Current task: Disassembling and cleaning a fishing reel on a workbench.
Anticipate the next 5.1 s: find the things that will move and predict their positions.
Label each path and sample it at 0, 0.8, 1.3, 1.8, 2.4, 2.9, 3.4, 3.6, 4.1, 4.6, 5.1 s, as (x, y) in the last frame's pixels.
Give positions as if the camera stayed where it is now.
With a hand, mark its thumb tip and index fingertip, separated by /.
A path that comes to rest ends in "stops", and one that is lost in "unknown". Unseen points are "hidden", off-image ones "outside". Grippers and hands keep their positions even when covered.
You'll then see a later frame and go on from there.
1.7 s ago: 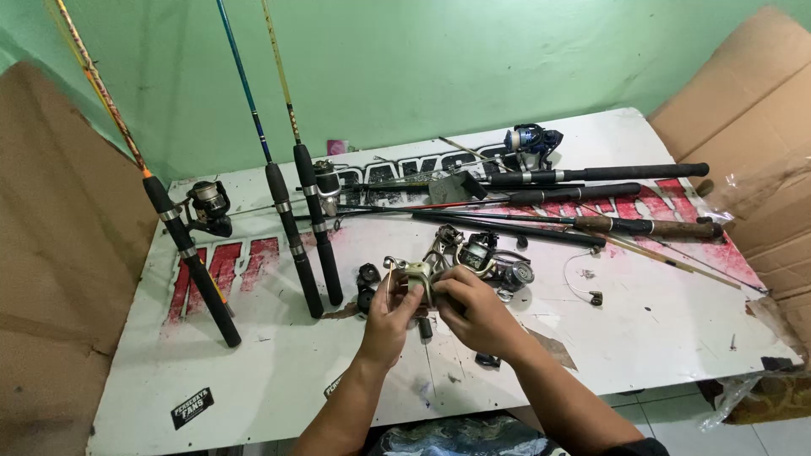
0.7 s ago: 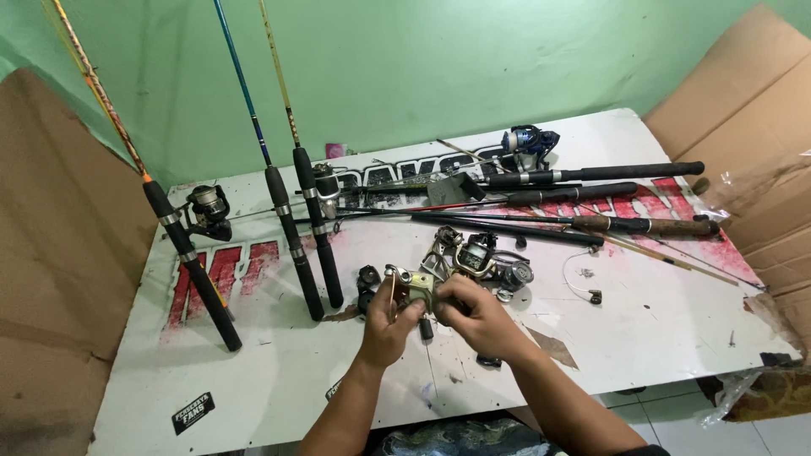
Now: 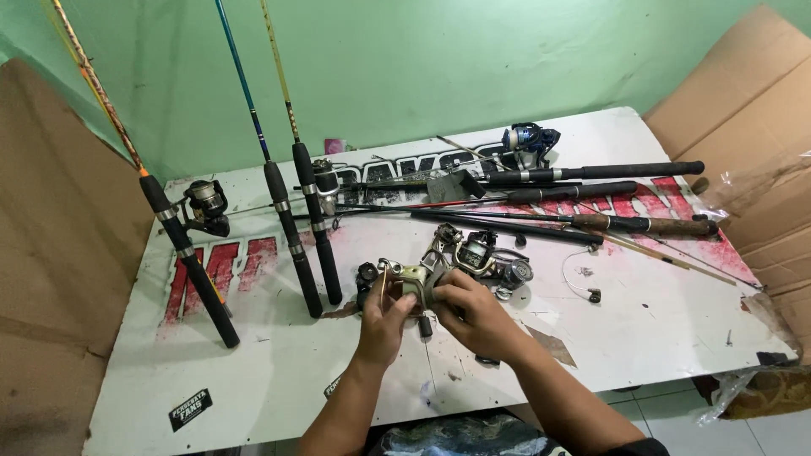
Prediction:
small gray sandpaper piece: (435, 279) (438, 282) (434, 280) (439, 279) (437, 265) (450, 265) (438, 266) (433, 270) (430, 276) (433, 269) (434, 276)
left hand: (413, 299)/(407, 275) (423, 301)/(412, 272) (406, 297)/(401, 270) (417, 289)/(413, 271) (423, 291)/(423, 269) (405, 285)/(421, 261) (394, 287)/(404, 263) (398, 283)/(402, 254) (398, 284)/(394, 256) (402, 294)/(403, 267) (400, 290)/(400, 258)
right hand: (435, 307)/(427, 301) (439, 292)/(431, 288) (438, 303)/(432, 295) (439, 296)/(433, 291) (430, 293)/(431, 279) (438, 282)/(439, 265) (433, 285)/(434, 273) (433, 291)/(430, 288) (427, 298)/(427, 291) (435, 280)/(433, 277) (433, 289)/(431, 287)

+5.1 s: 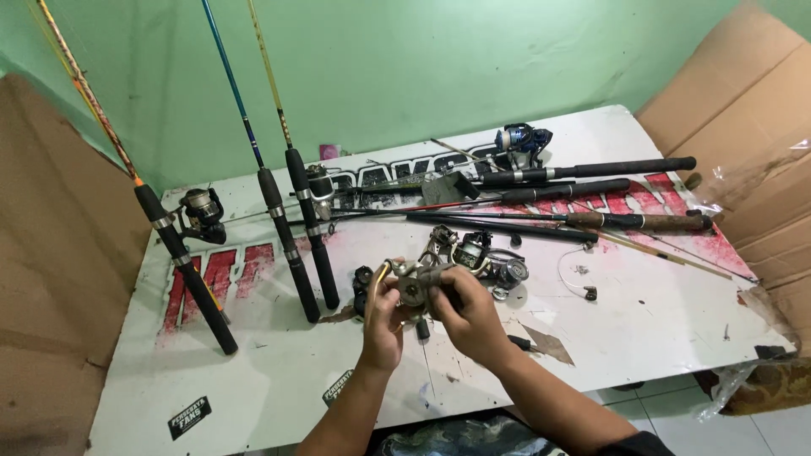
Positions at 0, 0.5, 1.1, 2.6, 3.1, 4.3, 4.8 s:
left hand: (397, 291)/(397, 259) (393, 287)/(396, 255) (390, 279)/(394, 252) (393, 275)/(396, 251) (394, 278)/(395, 252) (393, 292)/(397, 260) (392, 289)/(394, 259)

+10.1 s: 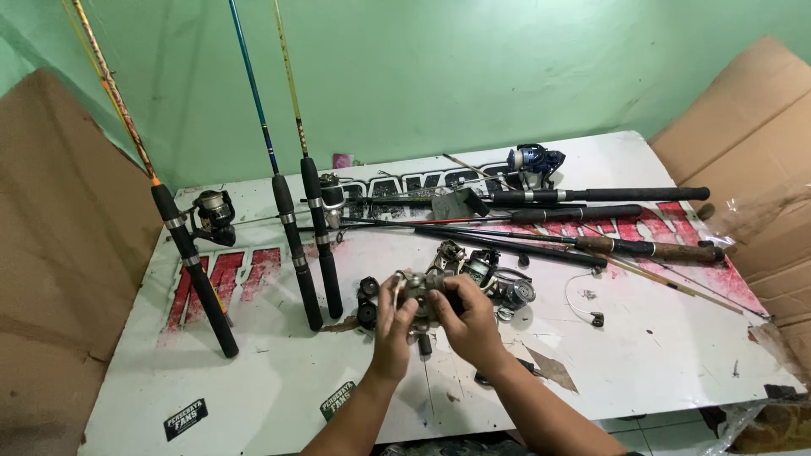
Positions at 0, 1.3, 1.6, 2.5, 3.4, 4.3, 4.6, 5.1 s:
silver and gold spinning reel body: (416, 296) (413, 293) (412, 294) (412, 296) (425, 314) (397, 325) (415, 320) (425, 323)
small gray sandpaper piece: (435, 281) (431, 278) (430, 282) (431, 285) (451, 303) (445, 324) (444, 329) (441, 319)
left hand: (411, 306)/(408, 270) (409, 298)/(410, 270) (411, 306)/(410, 274) (416, 308)/(410, 273) (433, 338)/(426, 288) (410, 321)/(392, 296) (414, 319)/(408, 292) (409, 312)/(420, 288)
right hand: (433, 295)/(433, 291) (428, 294)/(431, 286) (427, 298)/(430, 290) (428, 303)/(431, 294) (440, 320)/(443, 309) (438, 347)/(444, 306) (422, 342)/(433, 313) (438, 313)/(432, 313)

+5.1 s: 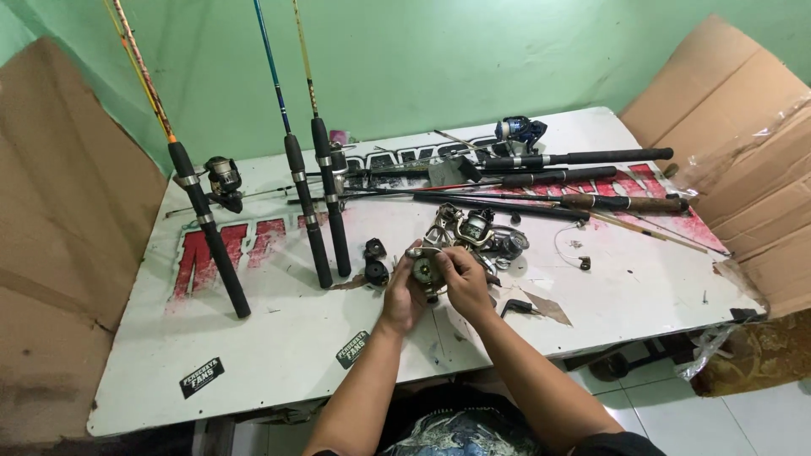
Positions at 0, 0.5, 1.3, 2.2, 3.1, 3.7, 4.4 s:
silver and gold spinning reel body: (424, 269) (425, 264) (424, 260) (414, 249) (419, 246) (414, 249) (421, 250)
small gray sandpaper piece: (440, 261) (445, 253) (463, 224) (426, 237) (436, 234) (429, 237) (435, 237)
left hand: (410, 258)/(418, 239) (408, 262)/(415, 243) (409, 261)/(418, 240) (417, 257)/(409, 238) (432, 256)/(413, 245) (423, 260)/(411, 249) (421, 263)/(416, 254)
right hand: (437, 255)/(431, 257) (438, 244)/(432, 249) (455, 227)/(453, 223) (427, 251)/(425, 242) (436, 252)/(435, 245) (434, 257)/(429, 252) (442, 249)/(438, 238)

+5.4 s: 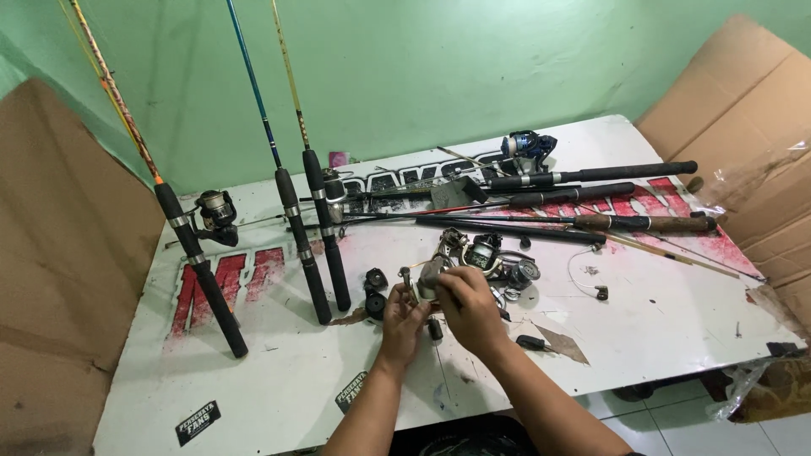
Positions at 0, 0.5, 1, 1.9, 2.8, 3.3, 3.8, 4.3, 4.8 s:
right hand: (439, 285)/(436, 279) (440, 283)/(435, 277) (441, 282)/(436, 276) (439, 283)/(435, 277) (444, 285)/(440, 279) (435, 294)/(430, 291) (433, 293)/(429, 287) (438, 287)/(432, 281) (433, 295)/(425, 291)

